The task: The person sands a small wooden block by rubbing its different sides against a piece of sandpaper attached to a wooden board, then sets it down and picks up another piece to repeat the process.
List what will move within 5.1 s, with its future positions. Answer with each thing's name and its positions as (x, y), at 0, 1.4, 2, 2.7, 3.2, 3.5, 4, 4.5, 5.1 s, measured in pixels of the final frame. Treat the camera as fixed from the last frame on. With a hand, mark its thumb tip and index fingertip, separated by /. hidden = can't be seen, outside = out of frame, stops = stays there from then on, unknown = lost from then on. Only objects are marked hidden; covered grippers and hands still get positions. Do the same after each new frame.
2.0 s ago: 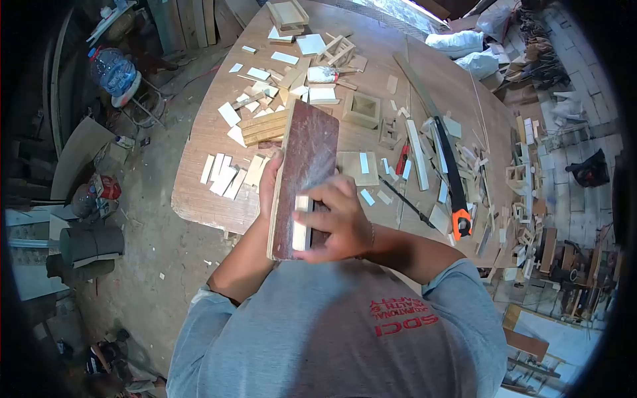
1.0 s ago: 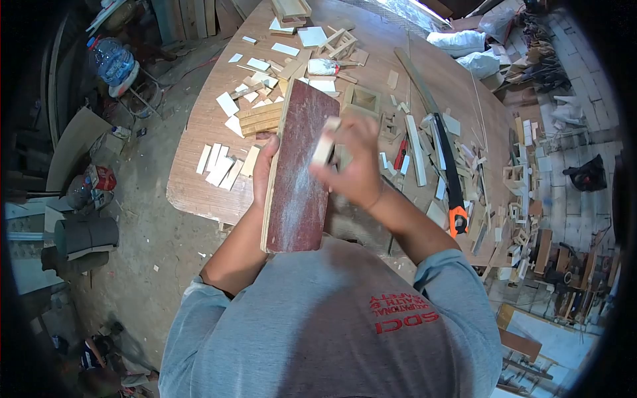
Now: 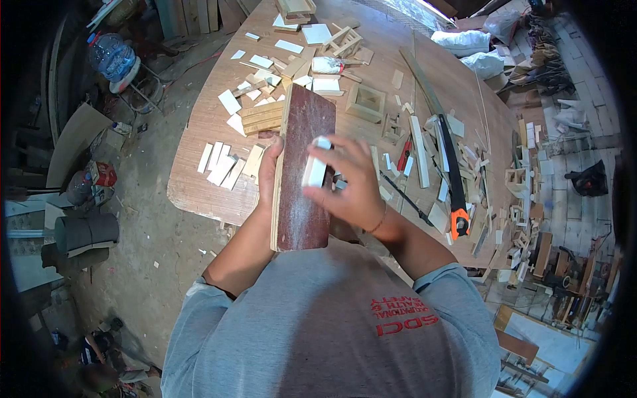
sandpaper-covered wooden board: (304, 167) (299, 170) (298, 173) (300, 175) (304, 177) (313, 184) (325, 200) (385, 225) (433, 234)
small pale wooden block: (317, 164) (323, 164) (304, 191) (327, 150) (350, 170) (363, 158) (369, 167) (421, 195) (461, 215)
left hand: (273, 137)/(316, 135) (272, 139)/(312, 130) (270, 140)/(310, 132) (271, 142)/(317, 138) (272, 146)/(326, 146) (286, 150)/(339, 157) (296, 166)/(350, 172) (366, 195)/(404, 204) (425, 208)/(445, 219)
right hand: (305, 202)/(306, 157) (304, 196)/(319, 151) (297, 215)/(303, 178) (316, 177)/(328, 144) (355, 185)/(340, 157) (396, 159)/(371, 139) (380, 174)/(384, 154) (414, 204)/(426, 177) (448, 224)/(456, 205)

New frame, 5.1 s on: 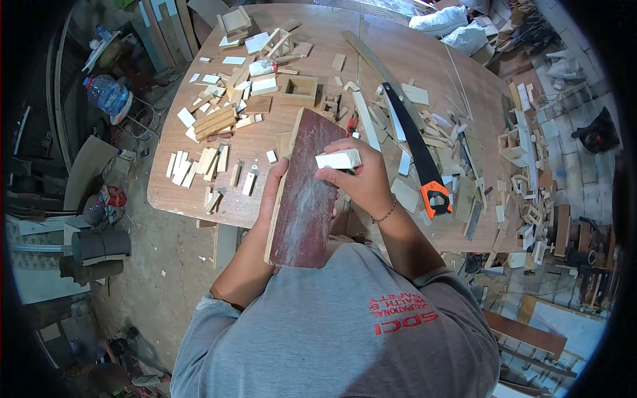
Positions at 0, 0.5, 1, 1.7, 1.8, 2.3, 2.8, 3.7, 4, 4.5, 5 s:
sandpaper-covered wooden board: (307, 189) (326, 183) (323, 174) (316, 168) (316, 169) (312, 165) (320, 166) (310, 168) (314, 173) (308, 175) (290, 180)
small pale wooden block: (338, 159) (366, 154) (361, 145) (341, 166) (340, 165) (350, 158) (328, 197) (337, 199) (338, 211) (330, 148) (319, 181)
left hand: (279, 158)/(327, 171) (302, 154)/(344, 162) (302, 143)/(342, 149) (296, 138)/(332, 136) (295, 139)/(331, 137) (288, 134)/(330, 141) (298, 133)/(339, 138) (282, 137)/(327, 135) (294, 138)/(334, 142) (285, 143)/(323, 144) (269, 147)/(302, 144)
right hand: (319, 172)/(328, 148) (348, 165)/(355, 148) (348, 149)/(354, 132) (327, 179)/(332, 159) (323, 184)/(327, 163) (334, 172)/(342, 155) (315, 202)/(319, 187) (324, 211)/(326, 196) (324, 213)/(322, 200) (311, 168)/(322, 154) (304, 194)/(310, 178)

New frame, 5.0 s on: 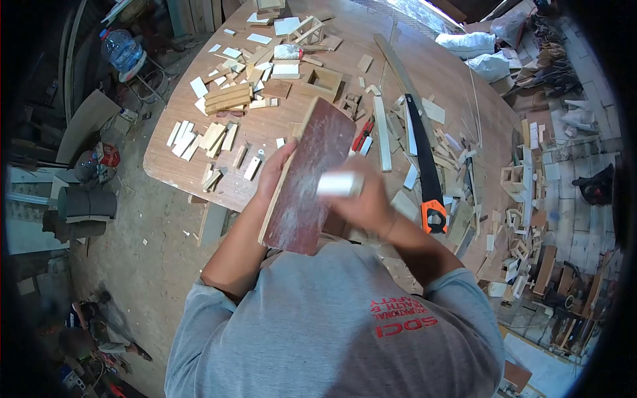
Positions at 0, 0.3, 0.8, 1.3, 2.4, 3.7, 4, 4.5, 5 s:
sandpaper-covered wooden board: (308, 176) (298, 179) (285, 178) (307, 186) (295, 185) (300, 196) stops
small pale wooden block: (339, 184) (336, 174) (292, 206) (326, 159) (356, 182) (327, 182) (325, 176) (328, 169) (338, 163)
left hand: (292, 138)/(326, 141) (274, 139)/(311, 138) (265, 141)/(299, 137) (287, 147)/(319, 153) (273, 144)/(318, 147) (274, 154)/(316, 155) (280, 153)/(318, 156) (281, 157)/(321, 161) (276, 158)/(323, 163)
right hand: (321, 194)/(331, 179) (313, 186)/(323, 170) (279, 212)/(280, 198) (306, 183)/(315, 165) (336, 209)/(335, 184) (316, 202)/(328, 169) (317, 196)/(328, 168) (324, 183)/(324, 174) (338, 167)/(349, 139)

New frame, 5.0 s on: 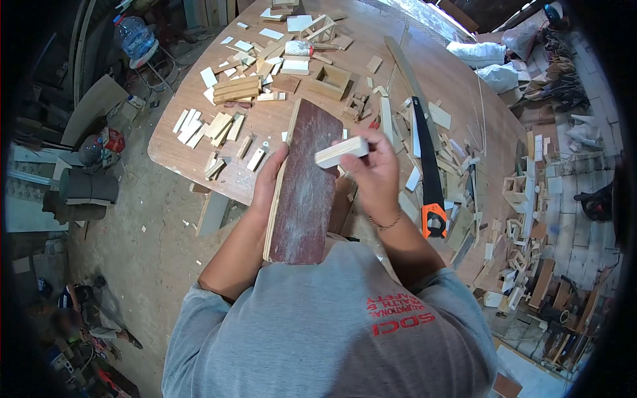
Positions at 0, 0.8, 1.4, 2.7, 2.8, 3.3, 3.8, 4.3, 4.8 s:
sandpaper-covered wooden board: (304, 182) (292, 178) (302, 177) (303, 180) (306, 185) (284, 188) (275, 186) (273, 196) (268, 199)
small pale wooden block: (341, 152) (341, 181) (325, 204) (333, 207) (355, 154) (315, 184) (277, 255) (280, 209) (295, 221)
left hand: (280, 145)/(326, 154) (271, 139)/(313, 144) (281, 139)/(321, 139) (282, 143)/(320, 142) (291, 150)/(327, 156) (266, 153)/(301, 151) (258, 153)/(295, 151) (251, 157)/(289, 152) (243, 167)/(279, 158)
right hand: (341, 156)/(353, 130) (322, 189)/(330, 178) (306, 204)/(312, 193) (319, 200)/(325, 185) (334, 162)/(346, 154) (299, 189)/(305, 178) (268, 245)/(268, 234) (263, 226)/(268, 215) (280, 230)/(284, 219)

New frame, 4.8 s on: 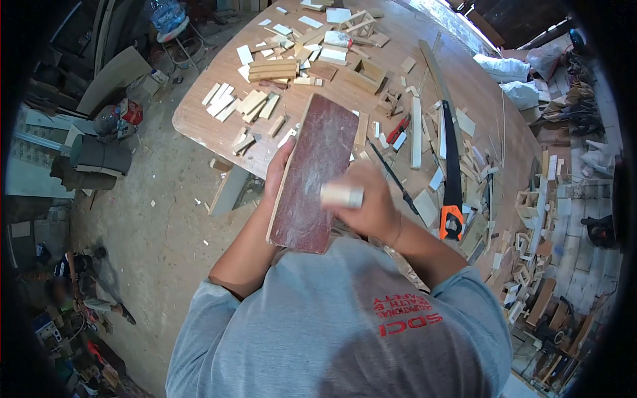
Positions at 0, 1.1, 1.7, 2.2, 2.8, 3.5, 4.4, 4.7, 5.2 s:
sandpaper-covered wooden board: (313, 173) (344, 171) (365, 164) (352, 169) (353, 163) (336, 161) (227, 93) (211, 78) (215, 81)
small pale wooden block: (342, 196) (367, 176) (407, 153) (386, 169) (428, 149) (373, 139) (250, 65) (202, 90) (218, 77)
left hand: (290, 138)/(330, 133) (328, 133)/(363, 132) (356, 126)/(392, 137) (334, 131)/(371, 139) (334, 123)/(376, 142) (319, 123)/(356, 129) (223, 67)/(249, 69) (208, 58)/(233, 58) (207, 60)/(234, 61)
right hand: (324, 204)/(332, 192) (350, 182)/(363, 172) (384, 160)/(395, 152) (371, 168)/(381, 163) (437, 150)/(420, 148) (359, 150)/(369, 142) (240, 75)/(250, 62) (200, 95)/(204, 83) (210, 83)/(218, 77)

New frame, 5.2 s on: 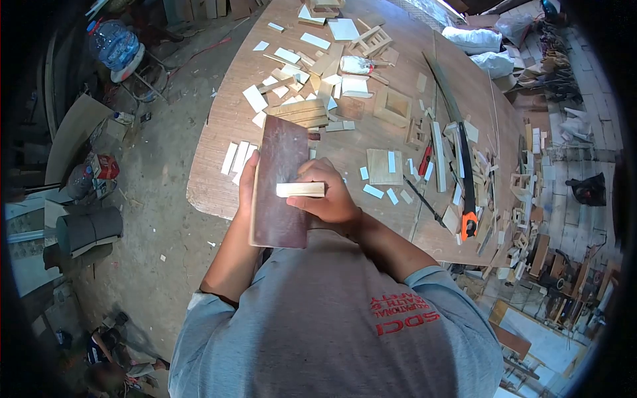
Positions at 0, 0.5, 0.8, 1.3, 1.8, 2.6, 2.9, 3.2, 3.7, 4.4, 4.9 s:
sandpaper-covered wooden board: (280, 182) (231, 182) (217, 200) (219, 211) (232, 213) (305, 212) (362, 222) (420, 237) (445, 256) (445, 264) (435, 262)
small pale wooden block: (301, 189) (349, 153) (337, 157) (348, 171) (343, 173) hidden hidden hidden hidden hidden hidden
small pale wooden block: (339, 199) (339, 199) (339, 199) (339, 199) (339, 199) (335, 224) (390, 233) (441, 244) (453, 279) (464, 244) (445, 304)
left hand: (254, 151)/(292, 145) (199, 160)/(236, 150) (187, 182)/(221, 170) (188, 194)/(219, 182) (201, 193)/(235, 181) (271, 188)/(312, 176) (339, 195)/(375, 184) (407, 211)/(436, 205) (440, 242)/(457, 231) (439, 253)/(457, 241) (425, 249)/(448, 237)
right hand: (294, 201)/(298, 188) (350, 152)/(350, 154) (340, 158)/(341, 158) (349, 171)/(347, 170) (335, 201)/(348, 190) (341, 230)/(331, 201) (391, 244)/(396, 218) (431, 266)/(448, 239) (449, 293)/(462, 277) (452, 257)/(471, 239) (441, 315)/(454, 305)

